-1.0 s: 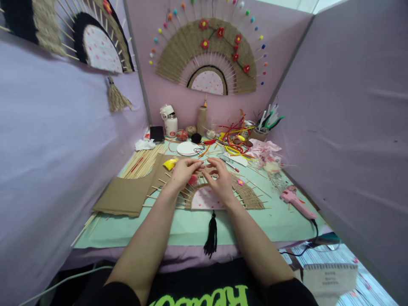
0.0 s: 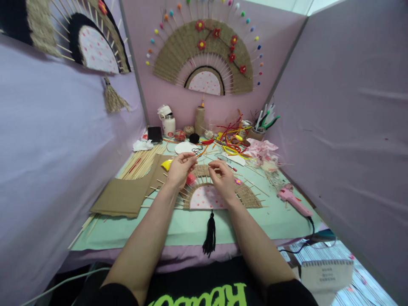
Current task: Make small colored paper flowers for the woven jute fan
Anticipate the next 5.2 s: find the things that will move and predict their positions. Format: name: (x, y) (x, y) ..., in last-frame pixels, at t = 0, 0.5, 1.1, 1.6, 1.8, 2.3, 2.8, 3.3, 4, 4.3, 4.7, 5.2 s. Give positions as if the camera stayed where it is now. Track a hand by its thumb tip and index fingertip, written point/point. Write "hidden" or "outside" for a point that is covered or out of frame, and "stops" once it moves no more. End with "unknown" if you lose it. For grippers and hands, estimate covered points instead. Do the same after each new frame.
small red clay petal: (209, 165) (203, 167) hidden hidden hidden hidden hidden (193, 172) (194, 175) (195, 176) (227, 167) (225, 175)
left hand: (198, 156)/(194, 155) (206, 165)/(204, 157) (178, 150)/(198, 152) (173, 150)/(194, 149) (175, 150)/(196, 150) (171, 151)/(193, 148) stops
right hand: (210, 168)/(208, 166) (205, 169)/(203, 165) (194, 180)/(189, 168) (194, 181)/(189, 170) (193, 182)/(188, 169) (193, 182)/(190, 169) (194, 181)/(189, 170) (196, 179)/(190, 169) (197, 179)/(191, 171) (197, 176)/(192, 174) (227, 167)/(224, 167) (226, 173)/(223, 176)

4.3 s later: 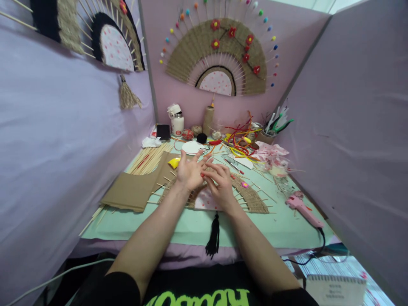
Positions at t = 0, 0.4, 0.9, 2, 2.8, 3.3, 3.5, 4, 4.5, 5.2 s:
small bag of red clay: hidden hidden hidden hidden hidden (196, 177) (196, 177) (196, 177) (198, 178) (207, 175)
small red clay petal: (202, 175) (235, 169) (231, 176) stops
left hand: (183, 148)/(204, 148) (182, 147)/(201, 149) (182, 147)/(201, 148) (185, 146)/(203, 149) (185, 146)/(203, 149) (201, 153)/(201, 153) (202, 155)/(200, 154) (202, 156)/(200, 155) (199, 184)/(205, 175) (206, 178)/(212, 174)
right hand: (205, 176)/(199, 173) (235, 168)/(232, 168) (233, 175)/(230, 177) (236, 177)/(231, 178) (236, 177)/(230, 177) (238, 176)/(232, 176) (237, 177)/(231, 177) (238, 176)/(232, 176) (241, 176)/(233, 173) (215, 174)/(212, 173)

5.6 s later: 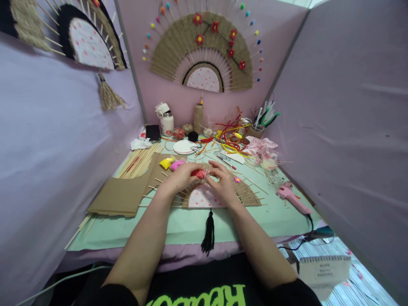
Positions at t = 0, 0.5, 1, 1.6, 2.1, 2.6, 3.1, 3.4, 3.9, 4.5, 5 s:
small bag of red clay: (200, 174) (201, 174) (190, 173) (188, 183) stops
small red clay petal: hidden hidden hidden (206, 170) (214, 171) (231, 166) (237, 166) (233, 166) (200, 162) stops
left hand: (202, 176)/(205, 174) (202, 175)/(203, 174) (191, 177)/(193, 176) (209, 169)/(207, 167) (208, 169)/(206, 162) (206, 164)/(203, 162) (204, 161)/(202, 162) (205, 160)/(205, 164) (199, 158)/(200, 153) (204, 162)/(200, 160) (206, 165)/(201, 162)
right hand: (206, 175)/(204, 174) (205, 176)/(204, 176) (210, 173)/(211, 176) (210, 176)/(205, 169) (216, 172)/(212, 172) (234, 168)/(229, 167) (241, 167)/(236, 166) (236, 167)/(231, 167) (201, 164)/(201, 157) (204, 165)/(202, 162) (205, 166)/(204, 165)

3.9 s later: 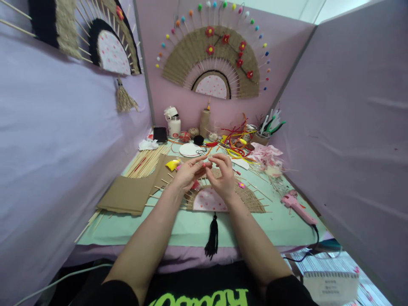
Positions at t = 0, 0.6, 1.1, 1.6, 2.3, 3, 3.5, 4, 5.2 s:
left hand: (206, 161)/(206, 156) (211, 165)/(206, 163) (213, 168)/(207, 165) (200, 159)/(199, 157) (199, 172)/(201, 171) (202, 178)/(203, 178) (200, 153)/(199, 164) (203, 161)/(207, 159) (176, 151)/(198, 148)
right hand: (208, 167)/(208, 160) (210, 168)/(209, 165) (211, 169)/(210, 168) (211, 176)/(210, 178) (199, 181)/(198, 183) (199, 183)/(201, 181) (206, 178)/(204, 179) (214, 168)/(213, 166) (191, 186)/(192, 166)

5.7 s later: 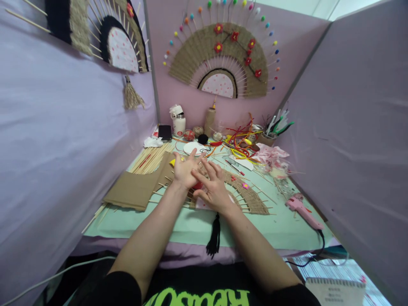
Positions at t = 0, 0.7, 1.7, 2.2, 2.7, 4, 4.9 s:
small red clay petal: hidden hidden hidden hidden hidden (206, 175) (231, 174)
left hand: (176, 150)/(199, 146) (176, 150)/(200, 145) (184, 152)/(204, 149) (183, 150)/(203, 148) (184, 150)/(206, 149) (185, 150)/(206, 151) (183, 149)/(203, 151)
right hand: (189, 191)/(192, 170) (188, 192)/(191, 171) (193, 182)/(193, 166) (192, 185)/(193, 170) (194, 182)/(195, 165) (208, 173)/(205, 172) (231, 172)/(228, 174)

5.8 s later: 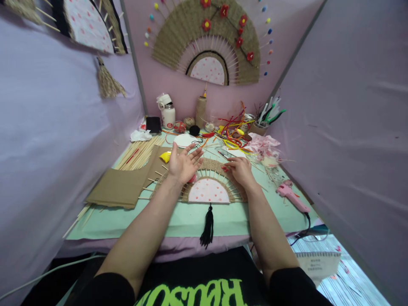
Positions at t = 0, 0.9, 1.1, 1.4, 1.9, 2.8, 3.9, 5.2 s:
small bag of red clay: (193, 178) (193, 178) (193, 178) (193, 178) (193, 178) (199, 166) (204, 170) (190, 172)
left hand: (174, 141)/(194, 143) (176, 141)/(195, 145) (177, 141)/(195, 145) (177, 141)/(195, 145) (179, 139)/(193, 144) (202, 171)/(205, 166) (207, 173)/(209, 172) (199, 149)/(200, 155)
right hand: (230, 164)/(223, 165) (230, 165)/(222, 165) (230, 166)/(222, 166) (227, 167)/(221, 168) (228, 166)/(222, 165) (210, 169)/(207, 168) (209, 172)/(210, 173) (225, 158)/(221, 155)

